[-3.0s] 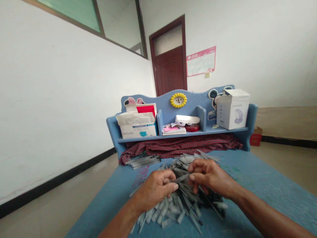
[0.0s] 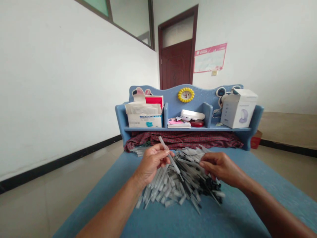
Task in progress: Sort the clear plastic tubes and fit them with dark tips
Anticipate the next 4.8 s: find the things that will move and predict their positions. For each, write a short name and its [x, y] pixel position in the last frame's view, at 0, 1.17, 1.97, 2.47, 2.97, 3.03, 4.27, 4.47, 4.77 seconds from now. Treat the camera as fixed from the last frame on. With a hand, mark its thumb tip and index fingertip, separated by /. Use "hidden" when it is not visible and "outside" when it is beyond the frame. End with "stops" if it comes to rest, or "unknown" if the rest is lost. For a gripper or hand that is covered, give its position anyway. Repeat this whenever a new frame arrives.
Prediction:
translucent plastic pen tube: [170, 156] [144, 134] hidden hidden hidden hidden hidden hidden hidden
translucent plastic pen tube: hidden hidden hidden hidden [154, 152] [158, 150] [186, 163] stops
left hand: [170, 151]/[168, 151] [150, 125]/[150, 128] [151, 155]/[148, 154] [144, 159]/[147, 159] [149, 157]/[149, 160] [152, 157]/[152, 160] [183, 166]/[181, 172] stops
right hand: [200, 164]/[203, 171] [168, 159]/[172, 172] [185, 158]/[191, 167] [196, 157]/[203, 167] [198, 157]/[205, 168] [198, 156]/[205, 167] [195, 159]/[199, 166] [195, 161]/[197, 162] [194, 160]/[196, 164]

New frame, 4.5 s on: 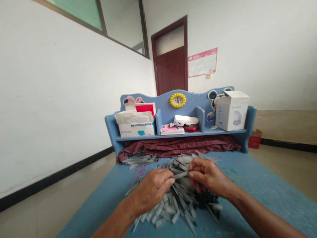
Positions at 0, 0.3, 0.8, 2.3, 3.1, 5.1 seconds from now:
translucent plastic pen tube: [178, 176] [177, 176] [177, 175] [162, 176] [151, 164] [128, 152]
left hand: [174, 180]/[173, 186] [174, 180]/[173, 186] [173, 180]/[173, 186] [161, 178]/[157, 188] [154, 160]/[154, 159] [134, 139]/[132, 144]
right hand: [187, 173]/[190, 174] [186, 172]/[190, 176] [186, 170]/[189, 173] [193, 165]/[196, 172] [185, 180]/[186, 187] [149, 183]/[155, 195]

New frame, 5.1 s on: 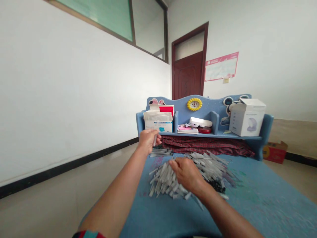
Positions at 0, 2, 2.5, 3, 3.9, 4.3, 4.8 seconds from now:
right hand: [171, 161]/[173, 172] [203, 159]/[206, 168] [202, 161]/[205, 170] [203, 161]/[204, 169] [203, 162]/[203, 169] [202, 162]/[203, 170] [204, 155]/[208, 169]

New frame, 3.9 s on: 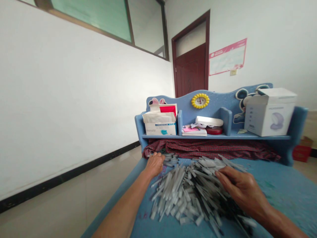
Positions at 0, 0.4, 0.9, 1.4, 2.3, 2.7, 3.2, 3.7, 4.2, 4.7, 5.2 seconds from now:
translucent plastic pen tube: hidden hidden [201, 171] [203, 174] [202, 174] [202, 174] [202, 175] [203, 180] [197, 172] [198, 173] [204, 177]
left hand: [161, 164]/[163, 162] [165, 161]/[165, 161] [194, 173]/[197, 173] [197, 176]/[199, 177] [195, 176]/[200, 180] [196, 175]/[200, 181] [197, 176]/[200, 182] [201, 187]/[199, 185] [195, 175]/[192, 183] [198, 177]/[194, 184] [203, 182]/[198, 190]
right hand: [217, 175]/[218, 184] [216, 176]/[218, 185] [218, 167]/[225, 185] [217, 173]/[219, 178] [215, 172]/[217, 174] [215, 170]/[216, 175] [215, 170]/[221, 180] [216, 179]/[219, 183] [235, 188]/[234, 187] [243, 196]/[233, 194] [218, 173]/[219, 179]

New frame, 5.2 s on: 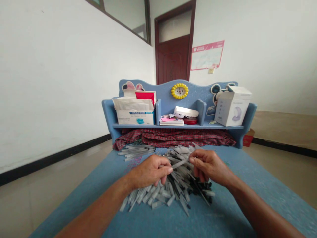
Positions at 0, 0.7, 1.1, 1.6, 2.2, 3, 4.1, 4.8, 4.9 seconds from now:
translucent plastic pen tube: [176, 165] [151, 147] [156, 145] [166, 155] [174, 129] hidden hidden hidden hidden
left hand: [175, 170]/[170, 178] [151, 152]/[149, 156] [159, 149]/[157, 150] [170, 154]/[168, 153] [175, 119]/[176, 123] [160, 161]/[160, 160] [136, 155]/[137, 155] stops
right hand: [189, 160]/[190, 165] [195, 154]/[195, 158] [184, 174]/[185, 180] [175, 175]/[176, 178] [175, 137]/[172, 150] [170, 153]/[177, 155] [183, 167]/[186, 174] stops

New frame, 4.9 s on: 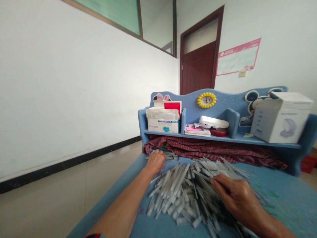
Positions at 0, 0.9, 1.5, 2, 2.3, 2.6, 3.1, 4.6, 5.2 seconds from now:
translucent plastic pen tube: hidden [173, 149] [203, 171] [205, 174] [205, 177] [204, 177] [205, 179] stops
left hand: [164, 158]/[164, 161] [171, 152]/[172, 152] [198, 173]/[200, 174] [201, 178]/[201, 178] [200, 180]/[199, 187] [200, 182]/[200, 180] [202, 183]/[199, 193] [204, 189]/[198, 185] [205, 184]/[200, 192]
right hand: [213, 184]/[216, 193] [215, 178]/[218, 188] [214, 169]/[223, 185] [219, 176]/[222, 183] [218, 179]/[218, 180] [220, 173]/[225, 188] [218, 180]/[220, 181] [220, 177]/[221, 180] [222, 176]/[222, 179]

